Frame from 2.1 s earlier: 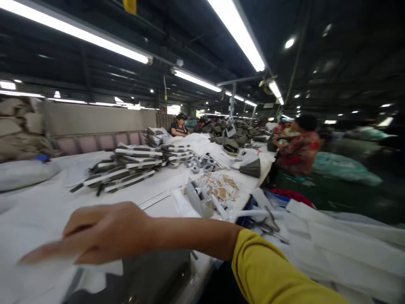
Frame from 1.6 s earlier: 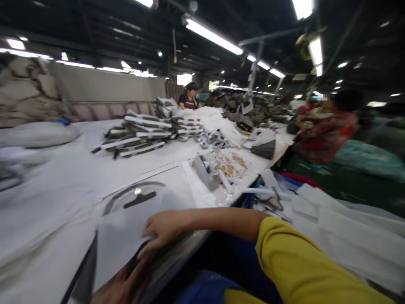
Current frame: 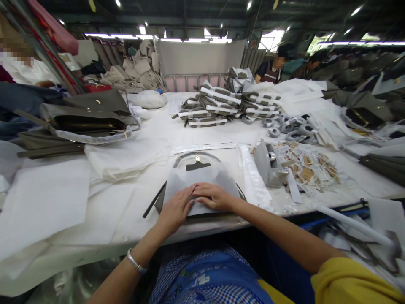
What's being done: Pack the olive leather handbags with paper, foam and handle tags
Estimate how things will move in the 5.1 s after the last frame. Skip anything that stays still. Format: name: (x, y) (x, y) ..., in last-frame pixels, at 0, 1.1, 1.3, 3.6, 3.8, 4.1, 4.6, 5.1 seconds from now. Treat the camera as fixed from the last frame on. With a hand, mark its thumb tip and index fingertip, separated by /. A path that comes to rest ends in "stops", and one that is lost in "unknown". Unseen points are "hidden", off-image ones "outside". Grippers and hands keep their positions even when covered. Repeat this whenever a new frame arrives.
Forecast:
thin white paper sheet: (197, 186) (199, 189) (199, 189) hidden hidden hidden (203, 192) (205, 193)
right hand: (198, 201)/(190, 195) (206, 203)/(199, 204) (206, 197)/(198, 197) unknown

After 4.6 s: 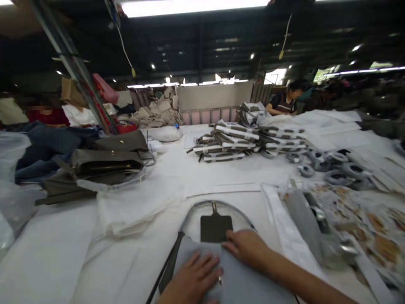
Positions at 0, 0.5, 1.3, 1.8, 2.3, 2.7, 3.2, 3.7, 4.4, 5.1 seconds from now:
thin white paper sheet: (225, 272) (229, 277) (221, 280) (221, 287) stops
left hand: (214, 303)/(226, 277) outside/(224, 278) outside/(216, 292) outside outside outside outside (214, 290)/(219, 282) (224, 298)/outside (225, 297)/outside
right hand: (225, 246)/(231, 244) (214, 214)/(212, 208) (232, 289)/(215, 287) (235, 286)/(216, 282) (221, 288)/(220, 291) (220, 288)/(218, 290) (224, 294)/(213, 276) (224, 293)/(211, 251) (225, 284)/(212, 252) (228, 283)/(211, 268)

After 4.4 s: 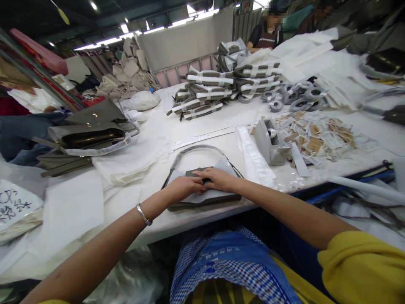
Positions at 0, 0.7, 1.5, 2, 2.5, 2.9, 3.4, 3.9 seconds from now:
right hand: (203, 186)/(192, 172) (204, 185)/(192, 180) (207, 185)/(196, 183) (204, 186)/(194, 182) (205, 186)/(193, 182) (204, 186)/(197, 187) (205, 186)/(194, 183) (204, 186)/(195, 182)

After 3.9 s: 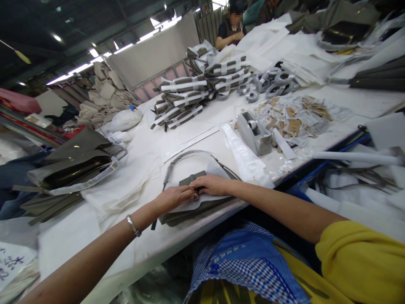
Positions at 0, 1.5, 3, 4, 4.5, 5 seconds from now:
thin white paper sheet: (197, 198) (197, 198) (188, 199) (192, 198) (192, 199) (193, 192)
left hand: (190, 198)/(194, 198) (195, 196)/(196, 195) (179, 241)/(182, 225) (196, 219)/(202, 205) (196, 218)/(201, 205) (193, 208)/(197, 197)
right hand: (199, 193)/(189, 191) (199, 193)/(191, 193) (198, 194)/(188, 192) (196, 198)/(193, 200) (196, 199)/(195, 198) (224, 191)/(217, 189)

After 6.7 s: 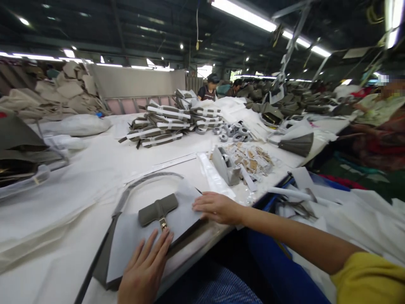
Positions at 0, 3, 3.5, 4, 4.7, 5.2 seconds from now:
thin white paper sheet: (156, 231) (156, 231) (156, 231) (156, 231) (156, 220) (152, 226)
white foam stick: (295, 194) (295, 194) (250, 179) (216, 297) (188, 231) (189, 227)
right hand: (200, 220)/(191, 210) (367, 222)/(353, 207) (264, 193)/(264, 187) outside (145, 283)/(134, 281) (150, 274)/(151, 274)

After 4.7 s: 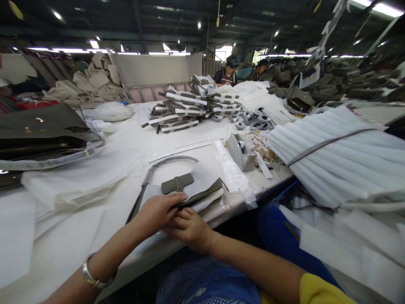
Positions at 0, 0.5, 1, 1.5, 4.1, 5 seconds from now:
flat white foam strip: hidden hidden hidden hidden (388, 238) (177, 196)
left hand: (174, 208)/(187, 198) (168, 224)/(185, 200) (166, 219)/(186, 203) (181, 215)/(187, 202) unknown
right hand: (170, 234)/(161, 231) (173, 229)/(173, 230) (208, 196)/(194, 190) (213, 197)/(203, 193) outside (193, 201)/(178, 198)

